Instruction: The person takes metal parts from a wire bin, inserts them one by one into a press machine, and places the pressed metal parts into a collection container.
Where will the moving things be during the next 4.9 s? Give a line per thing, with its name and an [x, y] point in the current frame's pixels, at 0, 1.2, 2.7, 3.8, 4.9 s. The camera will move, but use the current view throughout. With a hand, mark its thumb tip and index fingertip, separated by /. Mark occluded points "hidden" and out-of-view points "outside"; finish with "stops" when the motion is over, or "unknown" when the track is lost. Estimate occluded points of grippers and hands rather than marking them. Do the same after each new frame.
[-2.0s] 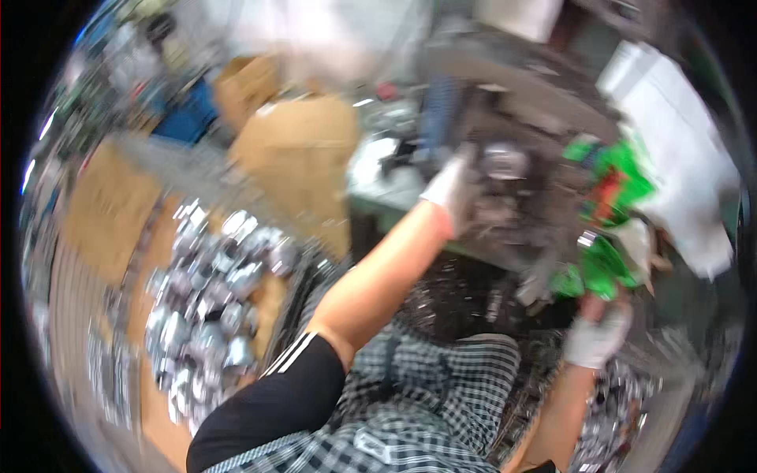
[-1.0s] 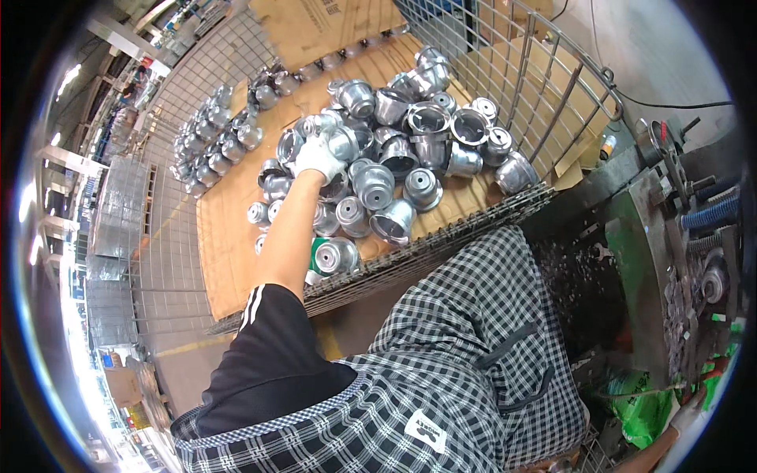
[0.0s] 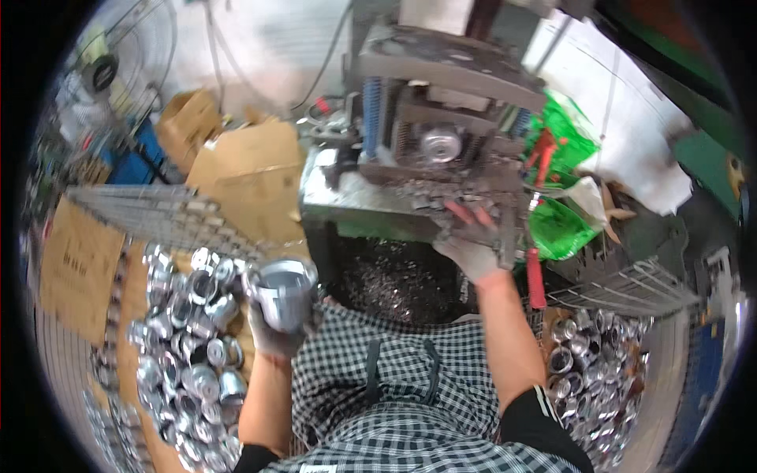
shiny metal cup: [440, 144] [535, 427] hidden hidden hidden
shiny metal cup: [284, 292] [397, 230] [448, 140] [448, 140] [541, 407]
shiny metal cup: [201, 381] [201, 381] [200, 380] [174, 333] [355, 273]
left hand: [240, 294]/[294, 274] [363, 215]/[404, 222] [215, 369]/[180, 374] [156, 350]/[176, 318] [325, 281]/[371, 276]
right hand: [484, 215]/[461, 205] [548, 410]/[567, 403] [574, 170]/[569, 163] [544, 275]/[511, 269] [533, 408]/[536, 397]

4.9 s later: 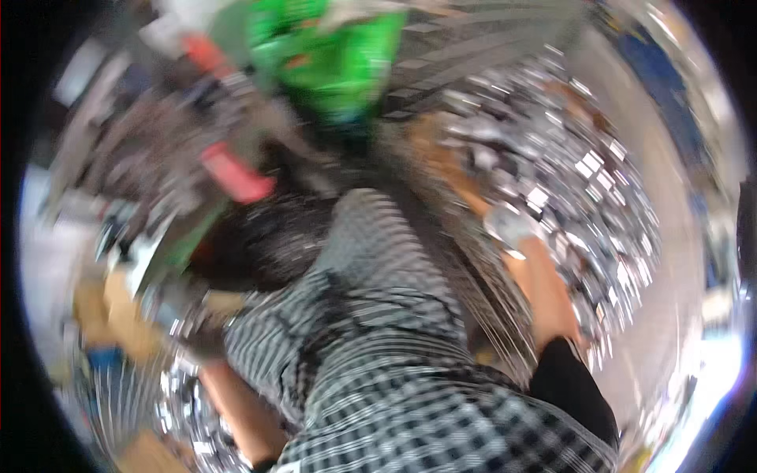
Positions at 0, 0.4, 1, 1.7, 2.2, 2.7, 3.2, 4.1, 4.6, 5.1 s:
shiny metal cup: [174, 307] [142, 214] [143, 147] [145, 139] [145, 139] [145, 139] [150, 137] hidden hidden hidden
shiny metal cup: [252, 435] [252, 435] [252, 435] [252, 435] [257, 429] [205, 422] [215, 393] [214, 344] [211, 366] [219, 353]
left hand: [167, 334]/[188, 293] [127, 224]/[156, 194] [121, 162]/[144, 134] [213, 399]/[220, 390] [250, 430]/[251, 408] [211, 446]/[203, 411] [204, 417]/[208, 374] [193, 359]/[215, 320] [197, 380]/[209, 347] [204, 368]/[221, 336]
right hand: [498, 228]/[494, 215] [452, 134]/[464, 94] [248, 146]/[237, 96] [291, 4]/outside [286, 3]/[292, 2] [322, 53]/[322, 52] [158, 114]/[147, 138] [502, 153]/[527, 130] [253, 160]/[255, 114] [260, 158]/[256, 113]

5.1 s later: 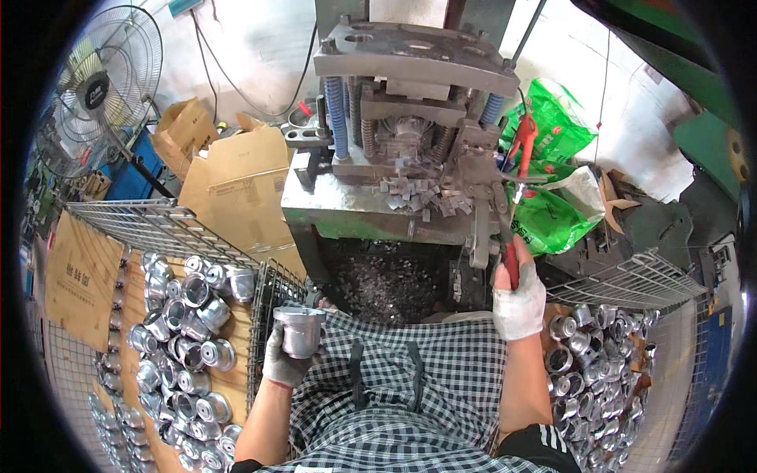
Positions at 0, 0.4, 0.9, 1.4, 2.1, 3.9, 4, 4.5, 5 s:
shiny metal cup: [299, 330] [313, 326] [319, 281] [410, 146] [406, 139] [406, 139] [416, 142] [423, 143] [540, 446]
shiny metal cup: [218, 354] [218, 354] [218, 354] [218, 354] [218, 354] [256, 312] [261, 318] [304, 302] [372, 306]
left hand: [270, 325]/[305, 316] [281, 319]/[322, 310] [292, 275]/[323, 268] [402, 139]/[409, 149] [271, 340]/[271, 336] [224, 317]/[257, 304] [229, 322]/[263, 308] [270, 303]/[303, 284] [343, 298]/[372, 287]
right hand: [503, 267]/[521, 237] [505, 264]/[520, 236] [502, 263]/[519, 234] [502, 270]/[521, 237] [578, 162]/[566, 153] [427, 183]/[404, 177] [422, 130]/[408, 125] [432, 149]/[409, 141] [540, 445]/[540, 452]

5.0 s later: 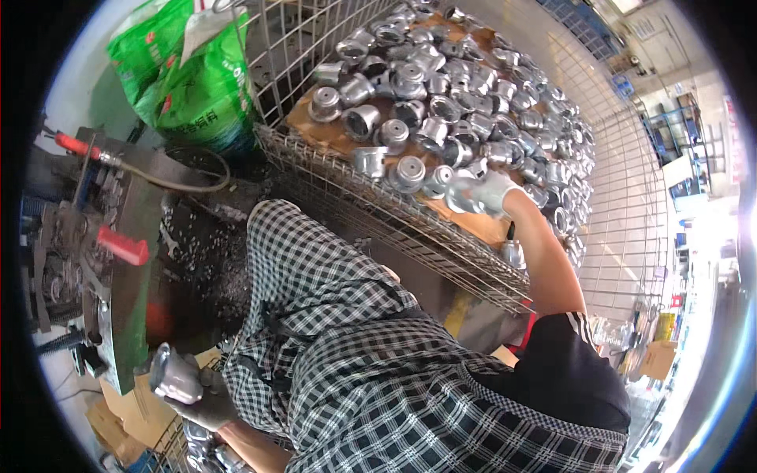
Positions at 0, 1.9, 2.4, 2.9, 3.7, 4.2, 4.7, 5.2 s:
shiny metal cup: [465, 193] hidden hidden hidden hidden hidden [470, 212] hidden
shiny metal cup: [175, 375] [61, 290] [61, 290] [61, 290] [61, 290] [144, 294] [498, 220] hidden
shiny metal cup: [223, 464] [223, 464] [230, 460] outside [209, 461] [218, 450] [159, 391] [96, 349]
left hand: [168, 397]/[170, 355] [116, 353]/[125, 327] [237, 457]/[245, 451] outside/[226, 470] outside/[197, 442] [220, 470]/[203, 440] [156, 414]/[145, 369] [94, 365]/[100, 332]
right hand: [461, 196]/[475, 193] [117, 153]/[114, 120] [112, 108]/[122, 95] [121, 94]/[121, 87] [74, 251]/[79, 278] [150, 284]/[160, 266] [493, 219]/[502, 214] [415, 97]/[423, 77]

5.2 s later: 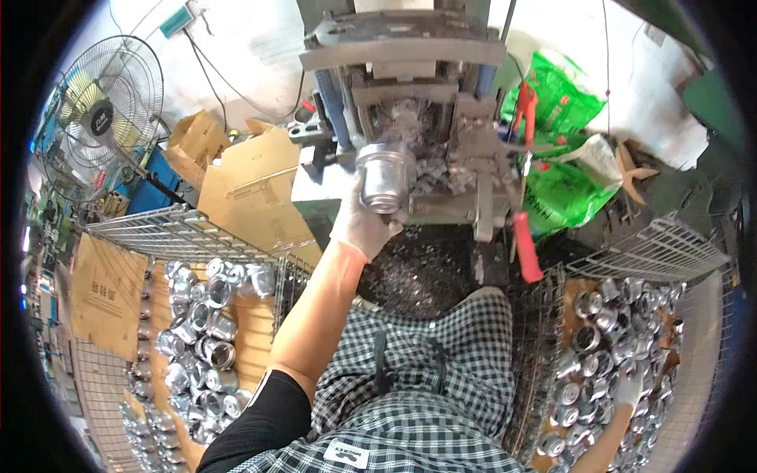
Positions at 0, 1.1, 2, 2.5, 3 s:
shiny metal cup: [386, 177] [431, 116] [431, 116] [431, 116] [505, 293]
shiny metal cup: [261, 279] [269, 276] [269, 284] [288, 294] [310, 288]
left hand: [356, 167]/[393, 176] [270, 277]/[260, 272] [247, 280]/[279, 259] [255, 292]/[299, 275] [278, 281]/[316, 267]
right hand: [625, 369]/[638, 363] [571, 136]/[569, 132] [584, 149]/[595, 142] [477, 150]/[443, 154] [501, 311]/[504, 290]

